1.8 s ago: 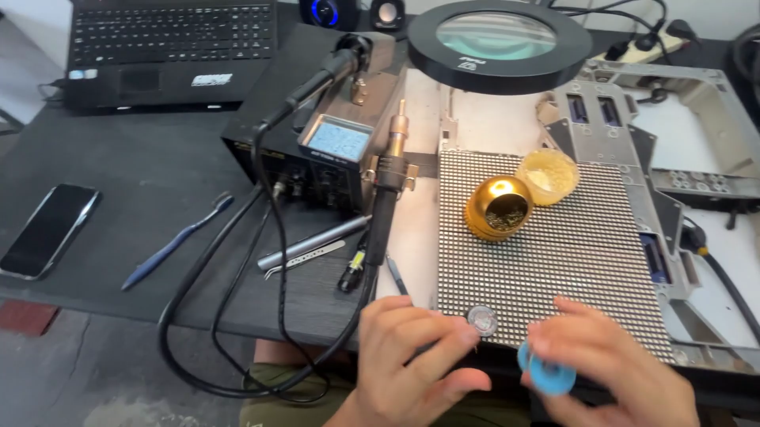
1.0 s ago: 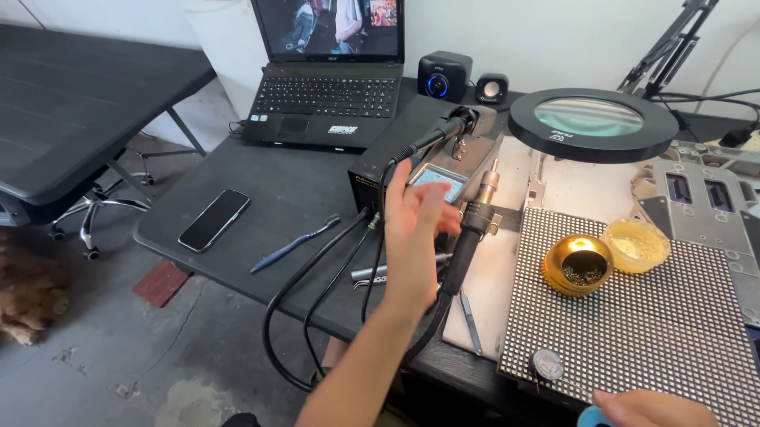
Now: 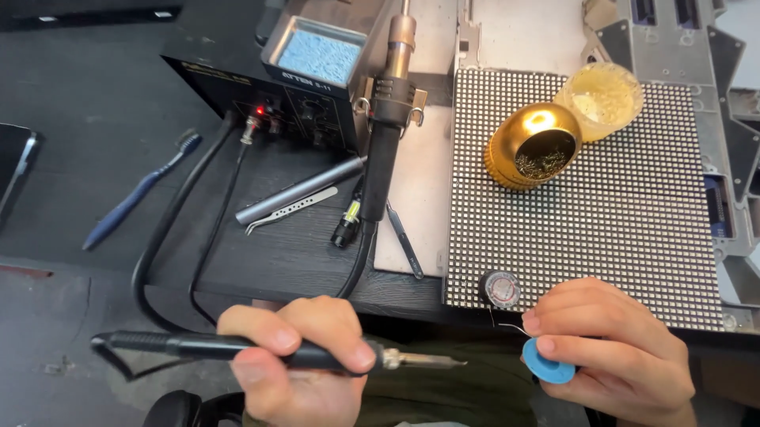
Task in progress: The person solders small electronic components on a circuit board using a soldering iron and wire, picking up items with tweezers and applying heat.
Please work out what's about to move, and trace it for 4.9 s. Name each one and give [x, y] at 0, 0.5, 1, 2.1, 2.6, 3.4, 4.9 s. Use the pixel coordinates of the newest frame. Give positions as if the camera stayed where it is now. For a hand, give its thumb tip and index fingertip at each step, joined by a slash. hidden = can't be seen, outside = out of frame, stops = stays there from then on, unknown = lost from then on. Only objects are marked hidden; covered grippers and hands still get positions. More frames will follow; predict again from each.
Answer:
black-handled soldering iron: [297, 353] [343, 306] [351, 303] [357, 309] [359, 308] [359, 305] [358, 359]
blue solder spool: [549, 359] [533, 347] [537, 345] [534, 345] [536, 343] [538, 341] [576, 280]
left hand: [242, 355]/[289, 336] [318, 306]/[352, 296] [340, 303]/[352, 282] [334, 314]/[362, 303] [337, 311]/[365, 302] [341, 309]/[368, 298] [347, 355]/[382, 341]
right hand: [529, 360]/[537, 338] [545, 364]/[528, 343] [541, 361]/[529, 344] [531, 362]/[524, 347] [532, 358]/[527, 346] [535, 354]/[528, 340] [571, 305]/[570, 262]

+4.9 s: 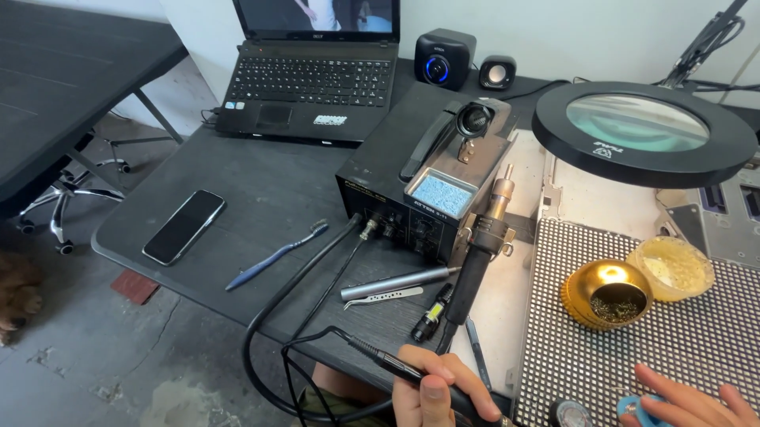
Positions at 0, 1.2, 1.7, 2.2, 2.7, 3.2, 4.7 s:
black-handled soldering iron: [435, 385] [429, 338] [432, 335] [427, 332] [423, 334] [427, 335] [465, 338]
small black wire spool: [571, 415] [571, 415] [562, 399] [590, 418] outside outside outside
left hand: [432, 372]/[455, 378] [425, 332]/[438, 338] [424, 328]/[437, 335] [416, 326]/[433, 333] [414, 329]/[428, 333] [417, 331]/[434, 335] [441, 327]/[463, 333]
right hand: outside/[634, 390] [555, 390]/[535, 383] [562, 391]/[557, 366] [574, 386]/[552, 369] [563, 398]/[584, 401] [570, 405]/[584, 409] [583, 425]/outside

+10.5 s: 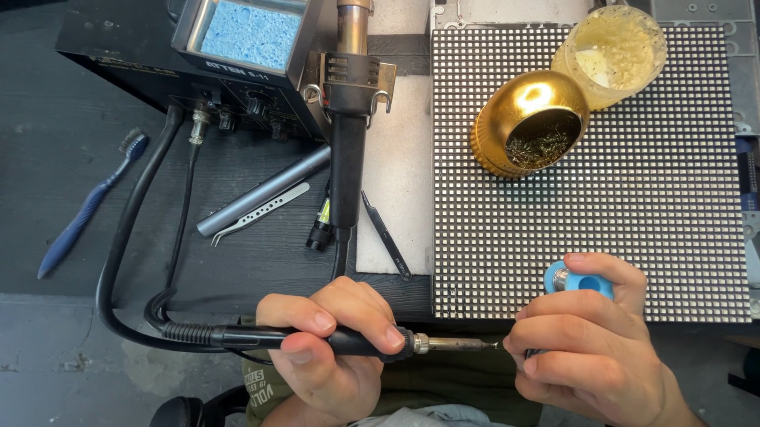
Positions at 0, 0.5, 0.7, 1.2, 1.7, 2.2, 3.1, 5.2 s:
black-handled soldering iron: [331, 340] [330, 341] [330, 341] [330, 341] [329, 341] [306, 396] [614, 249] [705, 338]
small black wire spool: [532, 352] [531, 352] [532, 350] [531, 348] [530, 346] [538, 332] [557, 314] [566, 285]
left hand: [290, 340]/[329, 325] [289, 344]/[328, 328] [289, 341]/[328, 326] [286, 342]/[326, 325] [288, 342]/[327, 327] outside/[290, 379] [662, 265]/[646, 237] outside
right hand: [516, 348]/[537, 369] [516, 351]/[535, 367] [513, 349]/[534, 366] [513, 343]/[534, 363] [510, 343]/[534, 363] [501, 332]/[535, 338] [544, 356]/[590, 327] [687, 363]/[642, 353]

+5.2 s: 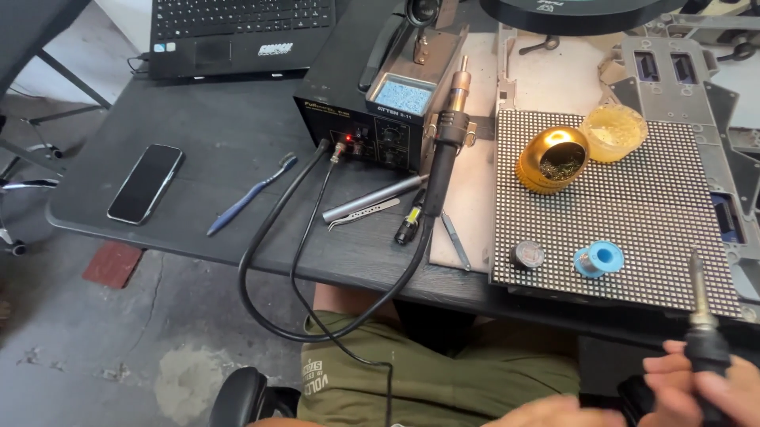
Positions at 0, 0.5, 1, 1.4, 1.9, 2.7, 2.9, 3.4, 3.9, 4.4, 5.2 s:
black-handled soldering iron: [708, 362] [724, 394] outside [723, 318] [646, 340] [610, 314] [612, 313] [609, 314] [611, 309] stops
black tweezers: [456, 241] [484, 252] [517, 265] [530, 230] [526, 248] [519, 246] [517, 239] [521, 246] [524, 249] stops
left hand: outside/[619, 409] [479, 229]/[486, 242] [514, 227]/[517, 238] [553, 236]/[544, 219] [551, 248]/[541, 240] [545, 245]/[535, 237] [545, 240]/[531, 233] [546, 245]/[536, 238] [551, 247]/[540, 243] [555, 251]/[542, 246] [557, 251]/[543, 244]
right hand: [693, 384]/[654, 380] [738, 408]/[672, 404] outside [655, 316]/[708, 315] [578, 320]/[628, 328] [575, 304]/[600, 311] [576, 303]/[601, 308] [575, 304]/[600, 312] [565, 299]/[604, 306] [576, 295]/[609, 306] [580, 298]/[611, 308]

